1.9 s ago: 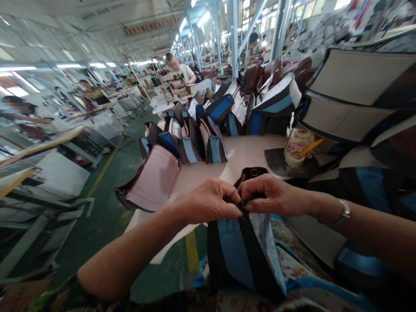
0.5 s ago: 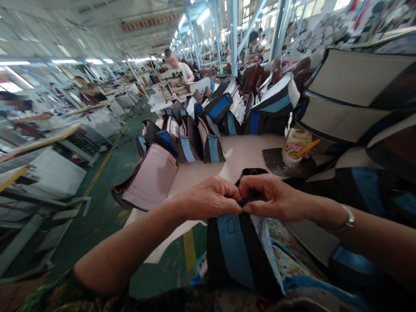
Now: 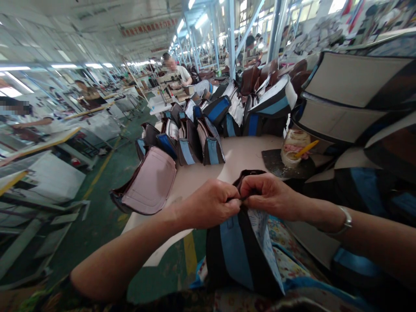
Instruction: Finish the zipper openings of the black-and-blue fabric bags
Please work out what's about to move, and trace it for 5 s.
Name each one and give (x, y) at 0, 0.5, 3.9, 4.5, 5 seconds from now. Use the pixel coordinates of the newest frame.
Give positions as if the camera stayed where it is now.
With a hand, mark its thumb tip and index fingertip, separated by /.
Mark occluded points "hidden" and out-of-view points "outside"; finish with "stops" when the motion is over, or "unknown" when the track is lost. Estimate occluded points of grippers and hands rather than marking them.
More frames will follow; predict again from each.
black bag with light blue stripe and floral lining: (243, 244) (242, 239) (405, 29) outside outside
black bag with light blue and brown stripes and floral lining: (273, 100) (273, 100) (273, 100) (264, 97) (275, 73)
right hand: (248, 203)/(245, 204) (254, 210)/(247, 214) outside (259, 101)/(261, 95) (320, 26)/(324, 46)

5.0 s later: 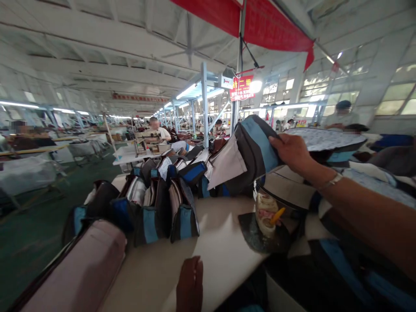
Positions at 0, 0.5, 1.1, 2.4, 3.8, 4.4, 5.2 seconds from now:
black bag with light blue and brown stripes and floral lining: (246, 158) outside outside outside outside outside outside
left hand: (198, 264)/(201, 258) (237, 264)/(233, 242) outside outside outside outside outside
right hand: (269, 141)/(274, 149) outside outside outside outside outside outside

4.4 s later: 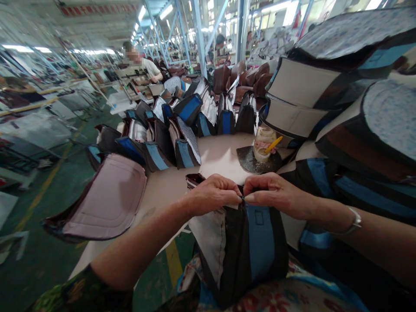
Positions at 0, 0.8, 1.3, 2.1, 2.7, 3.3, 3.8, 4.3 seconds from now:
black bag with light blue and brown stripes and floral lining: (239, 240) (238, 240) (241, 246) (226, 260) (228, 258) (228, 256) stops
left hand: (240, 201)/(240, 207) (250, 192)/(235, 209) (251, 212)/(242, 220) (221, 226)/(219, 220) (223, 221)/(221, 225) (227, 218)/(219, 222) (220, 213)/(217, 223) (220, 210)/(212, 223)
right hand: (245, 202)/(248, 205) (255, 205)/(251, 210) (256, 205)/(264, 214) (234, 242)/(232, 217) (229, 226)/(231, 216) (230, 218)/(233, 214) (231, 210)/(231, 210) (233, 205)/(229, 208)

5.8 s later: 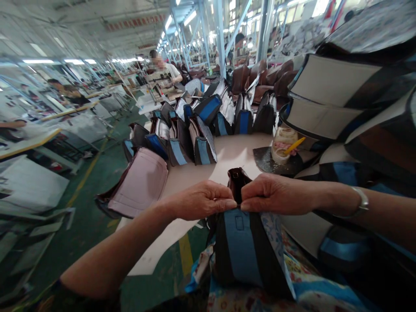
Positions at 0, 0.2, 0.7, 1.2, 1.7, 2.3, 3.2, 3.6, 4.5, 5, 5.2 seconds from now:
black bag with light blue and brown stripes and floral lining: (250, 243) (251, 242) (228, 226) (238, 218) (238, 232) (238, 232) (238, 231) (237, 229) (237, 232) (250, 236) (250, 236)
left hand: (237, 206)/(224, 214) (239, 210)/(223, 216) (222, 175)/(217, 185) (203, 154)/(215, 169) (254, 206)/(246, 199) (246, 205)/(242, 204) (243, 203)/(240, 207) (242, 199)/(240, 205) (252, 199)/(233, 208) (246, 196)/(234, 208) (237, 193)/(229, 202)
right hand: (244, 209)/(263, 210) (244, 212)/(261, 213) (255, 202)/(261, 199) (269, 190)/(262, 187) (255, 217)/(257, 197) (252, 206)/(252, 203) (253, 205)/(256, 205) (250, 202)/(253, 202) (260, 204)/(254, 206) (256, 206)/(264, 210) (258, 201)/(266, 208)

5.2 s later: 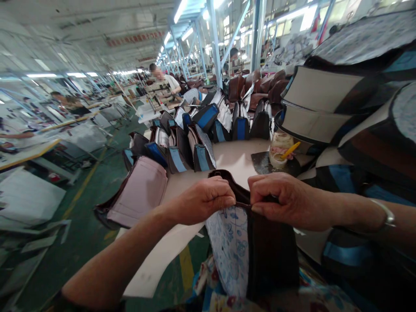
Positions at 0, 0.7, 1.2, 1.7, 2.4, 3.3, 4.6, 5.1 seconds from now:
black bag with light blue and brown stripes and floral lining: (250, 241) (235, 251) (238, 247) (243, 240) (246, 236) (246, 237) (253, 243) (259, 215)
left hand: (236, 198)/(229, 207) (218, 221)/(224, 207) (230, 216)/(227, 215) (235, 208)/(232, 207) (237, 202)/(235, 206) (233, 201)/(236, 208) (233, 194)/(236, 206) (238, 205)/(226, 214)
right hand: (257, 205)/(265, 212) (234, 212)/(235, 202) (233, 227)/(240, 209) (238, 208)/(242, 208) (241, 194)/(247, 201) (246, 199)/(244, 200) (250, 203)/(262, 212) (249, 204)/(255, 207)

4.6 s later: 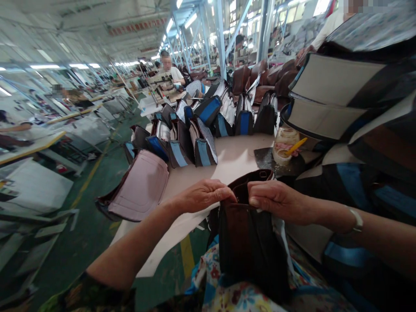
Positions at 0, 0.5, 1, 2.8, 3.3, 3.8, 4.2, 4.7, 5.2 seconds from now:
black bag with light blue and brown stripes and floral lining: (252, 243) (260, 215) (297, 188) hidden hidden hidden hidden hidden hidden
black bag with royal blue stripe: (244, 119) (244, 119) (244, 119) (244, 119) (237, 116) (236, 129) (226, 172) (228, 199) (252, 229)
left hand: (233, 192)/(236, 203) (238, 203)/(225, 212) (294, 163)/(268, 175) (202, 183)/(209, 178) unknown
right hand: (251, 202)/(263, 211) (250, 203)/(256, 206) (325, 219)/(315, 208) unknown

